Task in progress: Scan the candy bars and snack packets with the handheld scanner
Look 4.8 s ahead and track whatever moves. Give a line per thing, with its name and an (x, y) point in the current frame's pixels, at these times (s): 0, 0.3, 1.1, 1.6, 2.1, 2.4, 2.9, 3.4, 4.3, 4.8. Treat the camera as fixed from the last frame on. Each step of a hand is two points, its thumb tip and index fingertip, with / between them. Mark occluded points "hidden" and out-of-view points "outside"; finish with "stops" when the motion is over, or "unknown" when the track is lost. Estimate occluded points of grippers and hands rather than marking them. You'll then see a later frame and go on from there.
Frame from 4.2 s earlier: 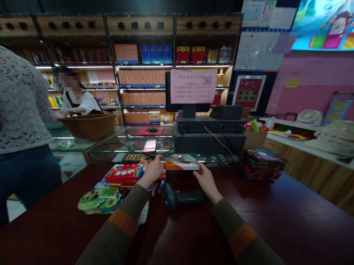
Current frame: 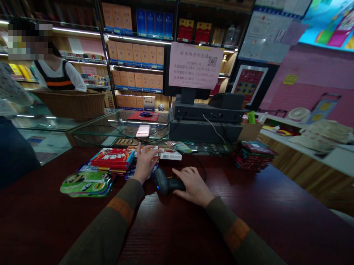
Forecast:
white and orange chocolate box: (168, 154) (168, 154) (171, 154) (171, 154) (170, 153) (170, 153) (170, 150) (182, 153) (187, 147) (206, 150)
black handheld barcode scanner: (168, 183) (173, 183) (187, 176) (184, 179) (179, 186) (178, 187) (182, 185) stops
left hand: (158, 157)/(162, 152) (158, 156)/(162, 152) (162, 155)/(165, 150) (161, 155)/(165, 150) (160, 155)/(164, 150) (161, 155)/(164, 150) (160, 152)/(161, 148) (169, 153)/(170, 150) (172, 151)/(176, 142) (190, 148)/(189, 147)
right hand: (174, 192)/(171, 171) (180, 190)/(175, 172) (195, 184)/(189, 172) (193, 187)/(185, 171) (187, 195)/(179, 177) (186, 196)/(180, 178) (195, 164)/(190, 162) (209, 154)/(199, 152) (215, 154)/(204, 153) (232, 155)/(224, 153)

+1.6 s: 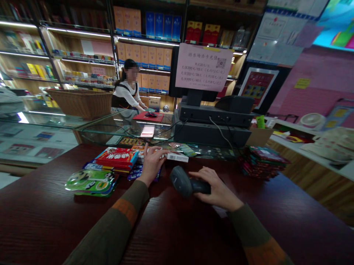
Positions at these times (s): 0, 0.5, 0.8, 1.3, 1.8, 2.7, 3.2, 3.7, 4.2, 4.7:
white and orange chocolate box: (175, 156) (175, 156) (175, 155) (176, 153) (191, 157) (198, 151) (219, 155) (230, 165) stops
black handheld barcode scanner: (188, 184) (182, 191) (181, 191) (186, 190) stops
left hand: (165, 157)/(169, 152) (164, 157)/(168, 152) (165, 157)/(168, 152) (164, 154)/(166, 150) (174, 156)/(174, 152) (177, 154)/(181, 145) (195, 151)/(194, 150) (204, 160)/(205, 162) (219, 166)/(206, 161) (221, 178)/(206, 161)
right hand: (197, 192)/(190, 175) (191, 200)/(183, 181) (189, 202)/(183, 182) (200, 169)/(195, 166) (215, 159)/(205, 156) (221, 159)/(210, 157) (240, 161)/(231, 159) (248, 169)/(242, 168) (245, 170)/(242, 169) (238, 177)/(241, 173)

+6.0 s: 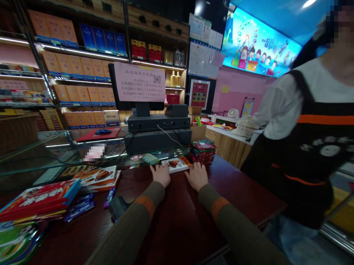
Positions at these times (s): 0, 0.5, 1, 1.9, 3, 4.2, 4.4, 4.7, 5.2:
white and orange chocolate box: (96, 176) (96, 176) (96, 176) (96, 176) (113, 176) (135, 169) (137, 169) (134, 170) (131, 176)
left hand: (167, 176)/(167, 165) (167, 177)/(167, 164) (153, 171)/(155, 163) (108, 182)/(116, 171) (109, 193)/(122, 173) (104, 187)/(99, 166) (105, 188)/(104, 166) (106, 188)/(106, 166) (109, 192)/(115, 169)
right hand: (186, 171)/(192, 168) (187, 172)/(193, 166) (182, 170)/(187, 167) (147, 173)/(151, 168) (126, 183)/(127, 171) (145, 183)/(144, 170) (146, 182)/(146, 169) (145, 183)/(147, 170) (139, 179)/(138, 171)

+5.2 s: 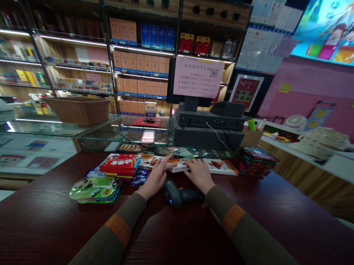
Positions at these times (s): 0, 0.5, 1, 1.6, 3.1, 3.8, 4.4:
white and orange chocolate box: (178, 165) (177, 164) (179, 164) (179, 164) (170, 160) stops
black handheld barcode scanner: (179, 195) (179, 195) (179, 195) (179, 195) (184, 189) (201, 182) (187, 194)
left hand: (164, 173)/(172, 155) (154, 169)/(160, 154) (161, 168)/(163, 154) (164, 163)/(169, 157) (161, 165)/(165, 159) (167, 166)/(170, 161) (166, 163)/(169, 158)
right hand: (186, 169)/(185, 163) (192, 171)/(191, 165) (191, 173)/(190, 163) (193, 171)/(192, 160) (193, 196)/(187, 178) (207, 193)/(201, 178) (197, 205)/(189, 185)

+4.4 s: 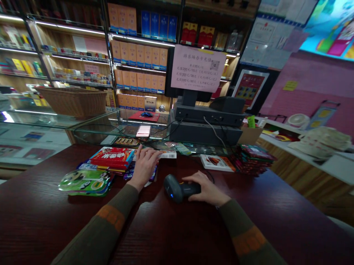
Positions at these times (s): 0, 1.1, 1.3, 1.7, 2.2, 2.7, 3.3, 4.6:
white and orange chocolate box: (165, 153) (172, 155) (174, 157) (173, 158) (174, 156) (174, 150) (175, 148) (219, 155)
black handheld barcode scanner: (180, 189) (164, 195) stops
left hand: (159, 158)/(163, 152) (156, 157)/(159, 151) (158, 158)/(161, 153) (155, 156)/(159, 151) (155, 155)/(157, 149) (154, 154)/(155, 147) (156, 156)/(157, 149) (201, 157)/(200, 153)
right hand: (188, 201)/(182, 180) (196, 159)/(193, 155) (200, 158)/(195, 154) (200, 157)/(192, 153) (193, 159)/(188, 155) (190, 161)/(189, 154) (188, 166)/(189, 153) (228, 171)/(230, 161)

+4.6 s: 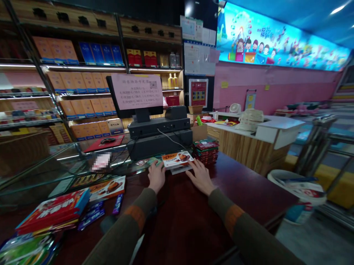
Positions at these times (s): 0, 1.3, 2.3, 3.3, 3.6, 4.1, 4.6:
left hand: (163, 167)/(164, 162) (169, 170)/(168, 166) (171, 170)/(170, 165) (159, 170)/(158, 166) (144, 171)/(145, 168) (120, 181)/(123, 178) (111, 193)/(117, 186)
right hand: (188, 171)/(188, 161) (189, 174)/(189, 164) (190, 173)/(191, 162) (187, 174)/(185, 166) (177, 175)/(174, 167) (152, 180)/(150, 172) (132, 188)/(129, 182)

